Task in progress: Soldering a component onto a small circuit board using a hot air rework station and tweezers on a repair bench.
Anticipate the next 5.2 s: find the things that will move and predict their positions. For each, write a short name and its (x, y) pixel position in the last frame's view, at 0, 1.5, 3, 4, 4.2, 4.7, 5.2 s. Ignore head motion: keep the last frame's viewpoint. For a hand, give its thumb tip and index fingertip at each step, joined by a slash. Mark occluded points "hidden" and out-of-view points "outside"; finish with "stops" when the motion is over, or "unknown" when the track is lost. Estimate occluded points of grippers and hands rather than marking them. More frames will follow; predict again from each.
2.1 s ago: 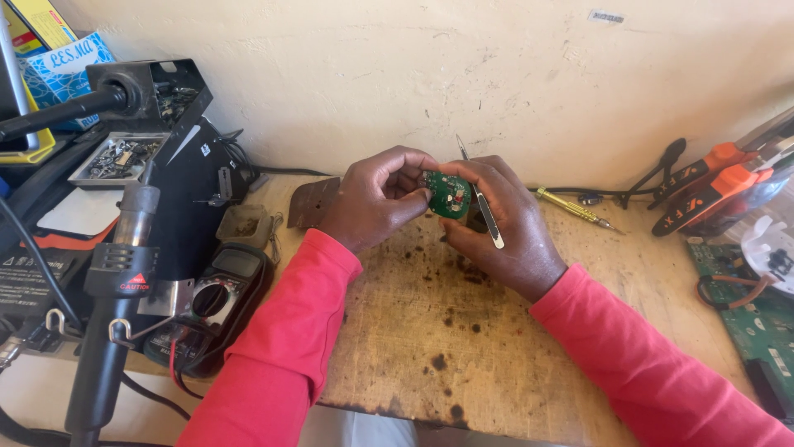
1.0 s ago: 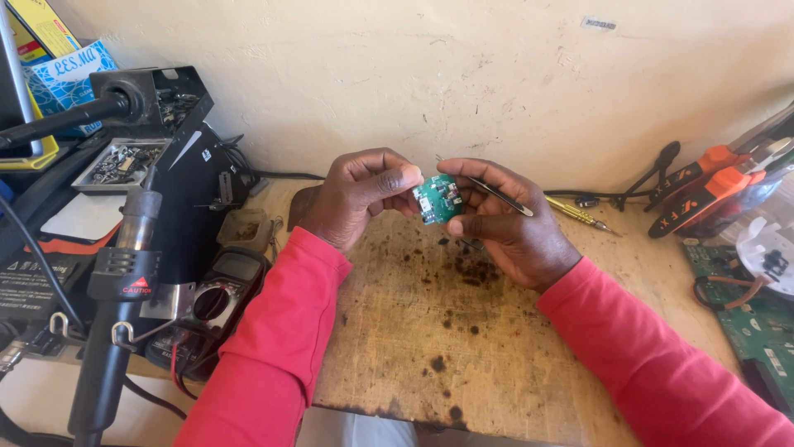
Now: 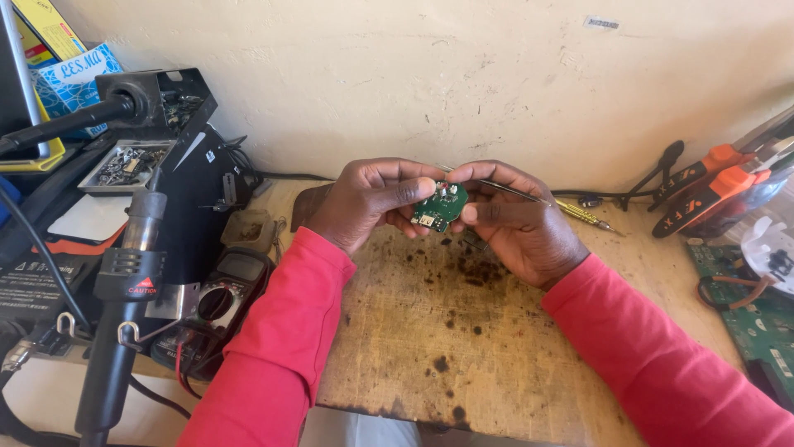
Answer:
right hand: (462, 217)/(450, 174) (454, 224)/(447, 184) (440, 234)/(443, 195) (456, 200)/(452, 185) stops

